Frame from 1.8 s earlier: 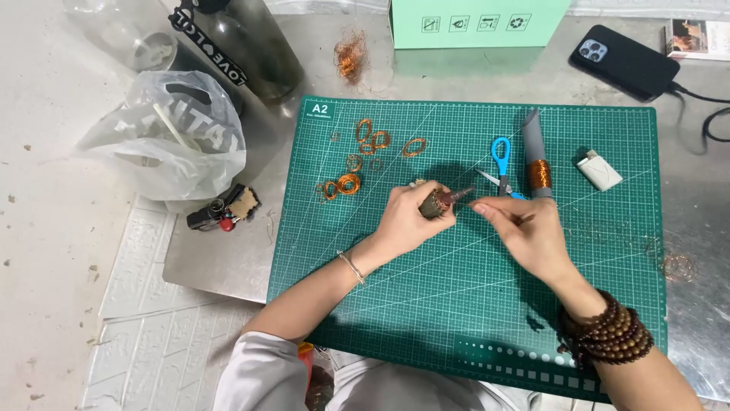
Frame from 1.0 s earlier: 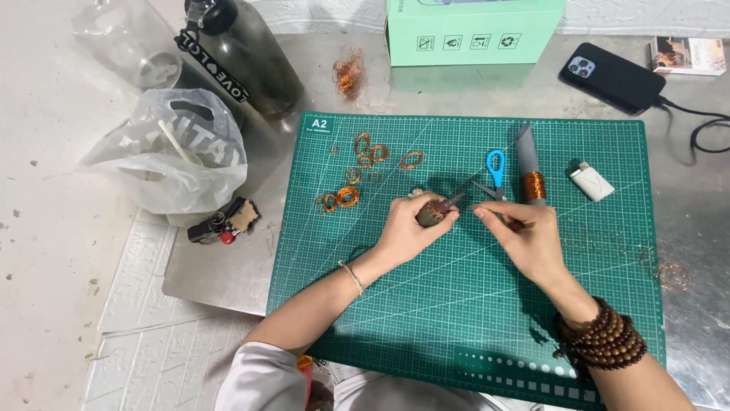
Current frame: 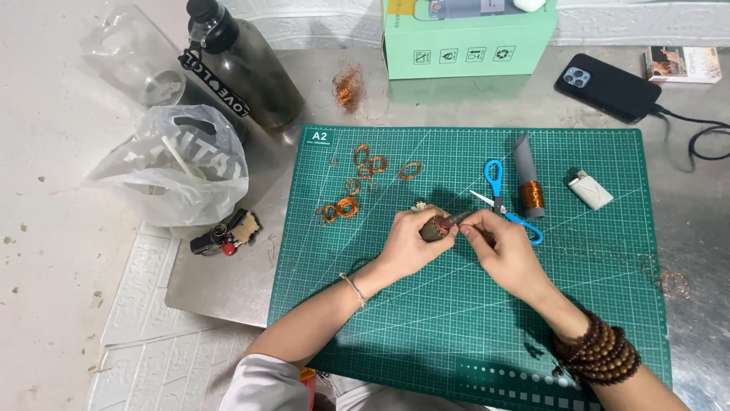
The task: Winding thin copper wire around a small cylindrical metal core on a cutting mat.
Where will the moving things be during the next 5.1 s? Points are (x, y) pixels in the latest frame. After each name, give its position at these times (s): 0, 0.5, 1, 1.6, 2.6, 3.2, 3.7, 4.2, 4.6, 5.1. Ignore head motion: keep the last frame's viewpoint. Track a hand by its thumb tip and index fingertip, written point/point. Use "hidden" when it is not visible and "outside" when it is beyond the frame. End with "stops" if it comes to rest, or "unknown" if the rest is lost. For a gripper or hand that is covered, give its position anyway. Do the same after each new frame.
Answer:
cylindrical metal motor core with shaft: (439, 227) (425, 214) (433, 204) (451, 221) (452, 218) (448, 221) stops
thin copper wire strand: (460, 227) (461, 219) (474, 212) (472, 217) (465, 220) (459, 222) (454, 228) (452, 229) (452, 228) (448, 233)
left hand: (456, 227)/(450, 231) (441, 221)/(445, 222) (442, 218)/(448, 200) (440, 220)/(456, 200) (446, 228)/(460, 203) (447, 230)/(462, 209) (445, 228)/(455, 210) stops
right hand: (468, 230)/(460, 233) (469, 223)/(463, 219) (482, 221)/(479, 213) (477, 221)/(476, 217) (469, 220)/(466, 218) (467, 228)/(461, 223) (459, 234)/(451, 230) (462, 236)/(453, 233) (465, 236)/(452, 232) (461, 241)/(448, 233)

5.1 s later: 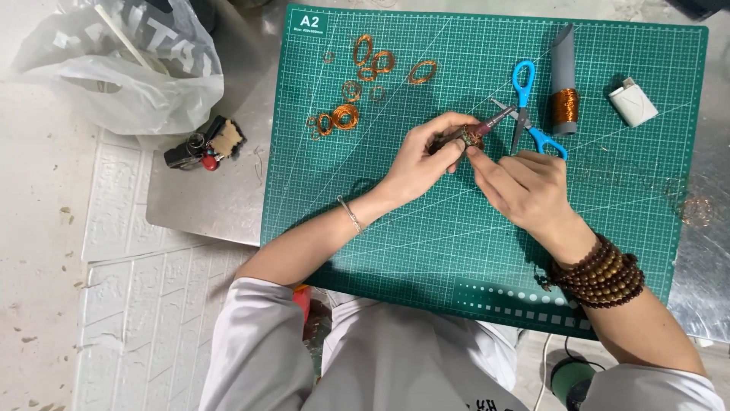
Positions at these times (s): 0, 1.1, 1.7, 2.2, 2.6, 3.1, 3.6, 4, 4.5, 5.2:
cylindrical metal motor core with shaft: (465, 136) (458, 132) (452, 126) (460, 127) stops
thin copper wire strand: (469, 151) (481, 155) (495, 139) (481, 131) (472, 151) (468, 160) (461, 149) (465, 148) (474, 147) (488, 141)
left hand: (458, 147)/(476, 125) (450, 129)/(475, 110) (442, 123)/(467, 107) (452, 134)/(470, 111) (456, 137)/(474, 112) (453, 133)/(473, 109) (450, 132)/(471, 107) (448, 133)/(467, 111) (453, 134)/(476, 109) (450, 136)/(470, 114)
right hand: (483, 160)/(469, 151) (490, 153)/(484, 160) (499, 142)/(493, 147) (476, 154)/(484, 129) (474, 152)/(467, 146) (470, 158)/(465, 159) (462, 157)/(466, 147) (472, 151)/(460, 146) (480, 144)/(471, 152) (495, 144)/(494, 132)

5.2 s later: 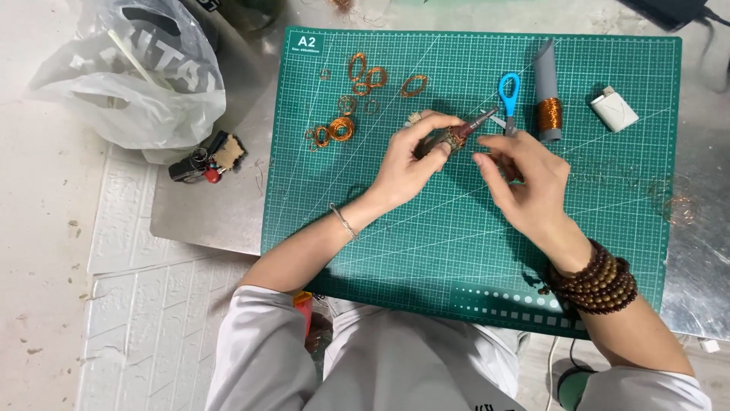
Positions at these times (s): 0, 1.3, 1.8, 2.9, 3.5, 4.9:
cylindrical metal motor core with shaft: (452, 138) (450, 140) (449, 136) (453, 144) (453, 145) (463, 192)
thin copper wire strand: (474, 146) (458, 150) (454, 146) (464, 155) (467, 156) (470, 172)
left hand: (440, 144)/(458, 122) (448, 151)/(462, 127) (442, 148)/(455, 125) (444, 147)/(466, 127) (442, 147)/(464, 126) (454, 199)/(461, 177)
right hand: (481, 149)/(479, 138) (466, 158)/(460, 152) (465, 158)/(456, 148) (466, 153)/(462, 159) (471, 152)/(466, 159) (470, 173)/(470, 185)

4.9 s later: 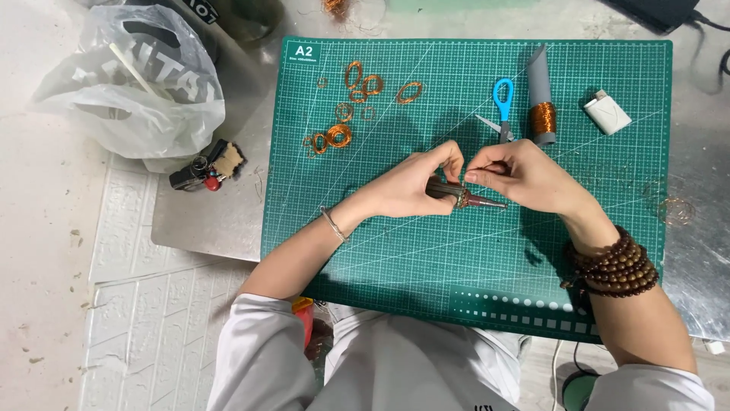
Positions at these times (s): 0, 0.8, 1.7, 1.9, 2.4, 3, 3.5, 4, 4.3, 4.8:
cylindrical metal motor core with shaft: (459, 195) (447, 164) (446, 146) (448, 146) (448, 146) (448, 151) (446, 154) stops
thin copper wire strand: (465, 176) (461, 165) stops
left hand: (450, 203)/(456, 181) (455, 177)/(456, 147) (444, 157)/(444, 134) (442, 153)/(444, 130) (439, 151)/(447, 124) (437, 151)/(449, 137) (435, 150)/(447, 141) (436, 149)/(444, 144) stops
right hand: (465, 177)/(465, 189) (468, 165)/(464, 169) (465, 161)/(463, 173) (465, 160)/(463, 174) (465, 159)/(461, 168) (465, 158)/(458, 166) (464, 159)/(459, 166) (464, 157)/(461, 166) (464, 158)/(459, 167) (460, 161)/(458, 170)

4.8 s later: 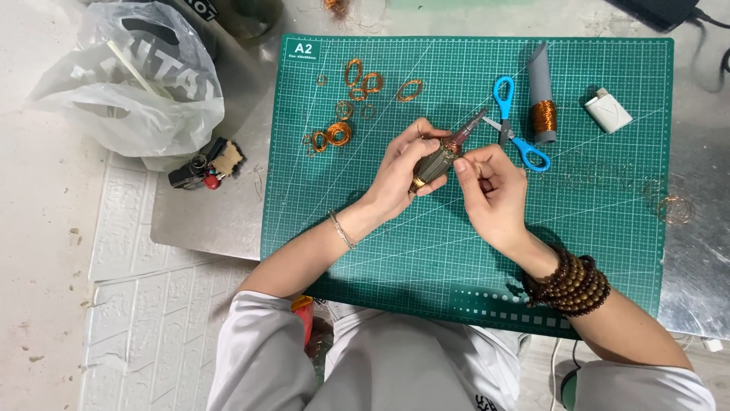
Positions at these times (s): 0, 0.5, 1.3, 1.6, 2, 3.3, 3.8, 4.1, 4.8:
left hand: (434, 146)/(442, 146) (435, 144)/(441, 146) (436, 146)/(446, 146) (455, 161)/(454, 148) (450, 151)/(454, 143) (443, 156)/(467, 143) stops

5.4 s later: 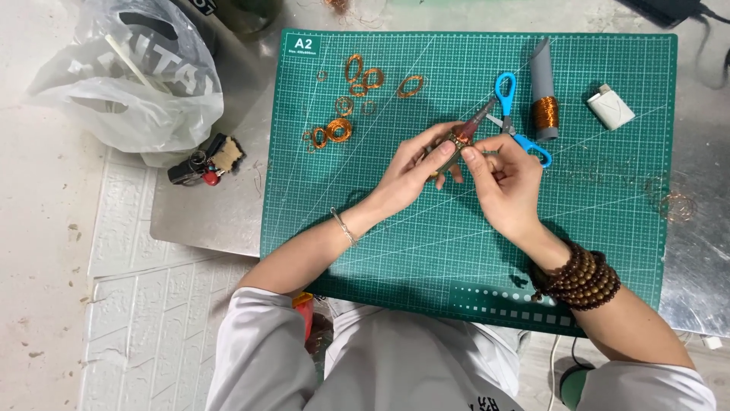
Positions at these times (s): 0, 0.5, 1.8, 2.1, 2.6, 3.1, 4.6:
thin copper wire strand: (465, 150) (463, 157) (457, 162) (455, 163) (462, 161) (467, 155) (460, 164)
left hand: (451, 145)/(471, 125) (445, 143)/(469, 130) (444, 158)/(464, 151) (442, 158)/(462, 151) (441, 155)/(456, 139) (445, 141)/(468, 130) (446, 161)/(471, 147)
right hand: (468, 149)/(465, 152) (465, 153)/(463, 158) (458, 159)/(456, 164) (456, 159)/(454, 166) (459, 155)/(457, 162) (469, 153)/(468, 162) (463, 160)/(461, 173)

